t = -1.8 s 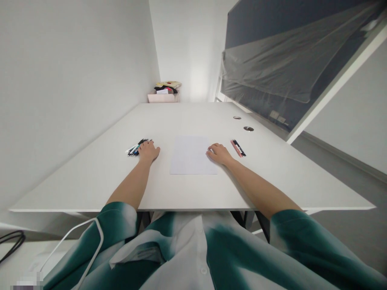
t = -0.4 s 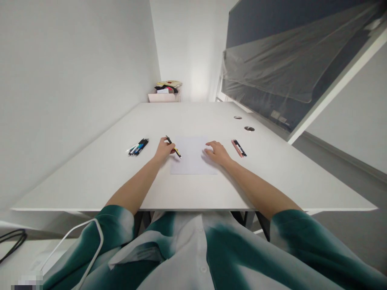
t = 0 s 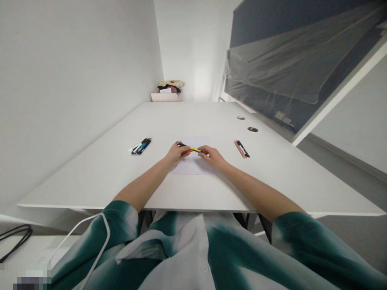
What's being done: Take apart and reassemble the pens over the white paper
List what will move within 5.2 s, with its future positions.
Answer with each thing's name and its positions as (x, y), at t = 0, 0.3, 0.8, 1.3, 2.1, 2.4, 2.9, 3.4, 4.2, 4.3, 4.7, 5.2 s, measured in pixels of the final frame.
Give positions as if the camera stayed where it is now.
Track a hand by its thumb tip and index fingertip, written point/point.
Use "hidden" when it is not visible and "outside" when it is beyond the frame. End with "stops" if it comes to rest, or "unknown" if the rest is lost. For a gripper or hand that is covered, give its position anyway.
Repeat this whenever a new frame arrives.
right hand: (198, 154)/(195, 151) (205, 153)/(201, 151) (206, 151)/(207, 149) (206, 151)/(209, 149) stops

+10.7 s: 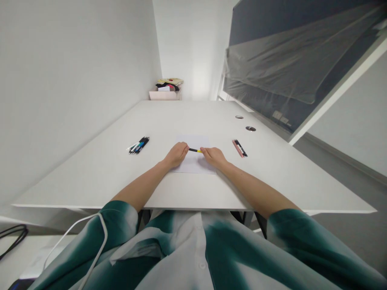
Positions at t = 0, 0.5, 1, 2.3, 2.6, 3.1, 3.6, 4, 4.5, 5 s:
yellow and black pen: (200, 151) (200, 151) (199, 150) (199, 150) (201, 150) (201, 151) (202, 151) (202, 152) (204, 150) (207, 146)
thin pen ink refill: hidden hidden hidden hidden hidden hidden hidden hidden (192, 149) (181, 148)
left hand: (188, 147)/(188, 152) (188, 146)/(188, 151) (186, 148)/(187, 149) (186, 147)/(185, 155) (188, 151)/(190, 148) (188, 150)/(190, 150) (188, 152)/(190, 150) (188, 152)/(190, 151) (183, 150)/(184, 150) (176, 148)/(176, 149)
right hand: (201, 149)/(203, 156) (200, 149)/(203, 155) (200, 150)/(201, 154) (200, 152)/(197, 151) (201, 152)/(198, 151) (202, 153)/(199, 151) (200, 152)/(197, 150) (199, 152)/(197, 151) (202, 151)/(199, 150) (212, 149)/(205, 145)

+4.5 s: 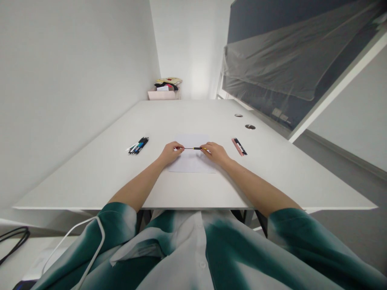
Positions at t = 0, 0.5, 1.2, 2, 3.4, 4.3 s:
thin pen ink refill: (192, 148) (180, 147) (194, 152) (196, 155) stops
left hand: (183, 149)/(184, 149) (175, 148)/(176, 149) (184, 152)/(185, 152) (188, 155)/(190, 155) (184, 154)/(186, 154) (170, 148)/(170, 145)
right hand: (202, 150)/(199, 149) (211, 148)/(204, 145) (198, 153)/(195, 151) (195, 157)/(194, 154) (195, 159)/(195, 159) (212, 149)/(210, 147)

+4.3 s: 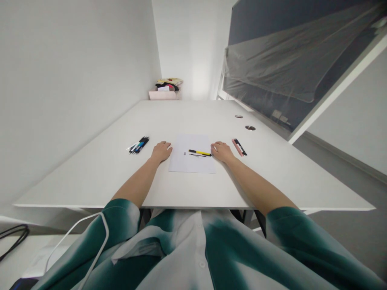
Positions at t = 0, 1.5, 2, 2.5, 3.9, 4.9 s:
left hand: (171, 148)/(170, 145) (171, 148)/(171, 145) (171, 148)/(171, 145) (186, 152)/(188, 148) (192, 159)/(195, 159) (188, 155)/(189, 157)
right hand: (213, 149)/(211, 147) (213, 149)/(211, 147) (213, 149)/(211, 147) (208, 149)/(206, 146) (200, 156)/(198, 157) (199, 156)/(198, 157)

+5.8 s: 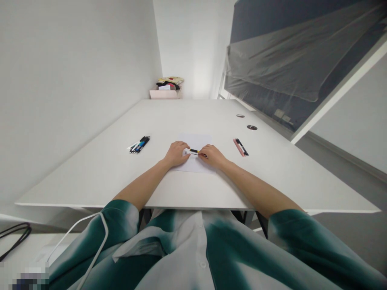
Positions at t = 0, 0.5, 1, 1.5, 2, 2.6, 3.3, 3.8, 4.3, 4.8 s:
thin pen ink refill: (198, 155) (199, 155) (199, 154) (198, 154) (192, 152) (185, 149) (182, 148) (184, 148) hidden hidden
left hand: (189, 154)/(191, 150) (187, 152)/(188, 152) (189, 155)/(191, 154) (191, 155)/(194, 154) (194, 156)/(196, 155) (182, 150)/(183, 151) (179, 149)/(180, 150) (181, 149)/(181, 150) (188, 152)/(190, 152) (189, 154)/(189, 152)
right hand: (199, 156)/(197, 157) (201, 156)/(198, 156) (200, 156)/(197, 156) (199, 155)/(197, 156) (197, 155)/(195, 157) (204, 150)/(201, 151) (209, 151)/(205, 151) (207, 151)/(204, 150) (203, 154)/(199, 152) (203, 154)/(199, 153)

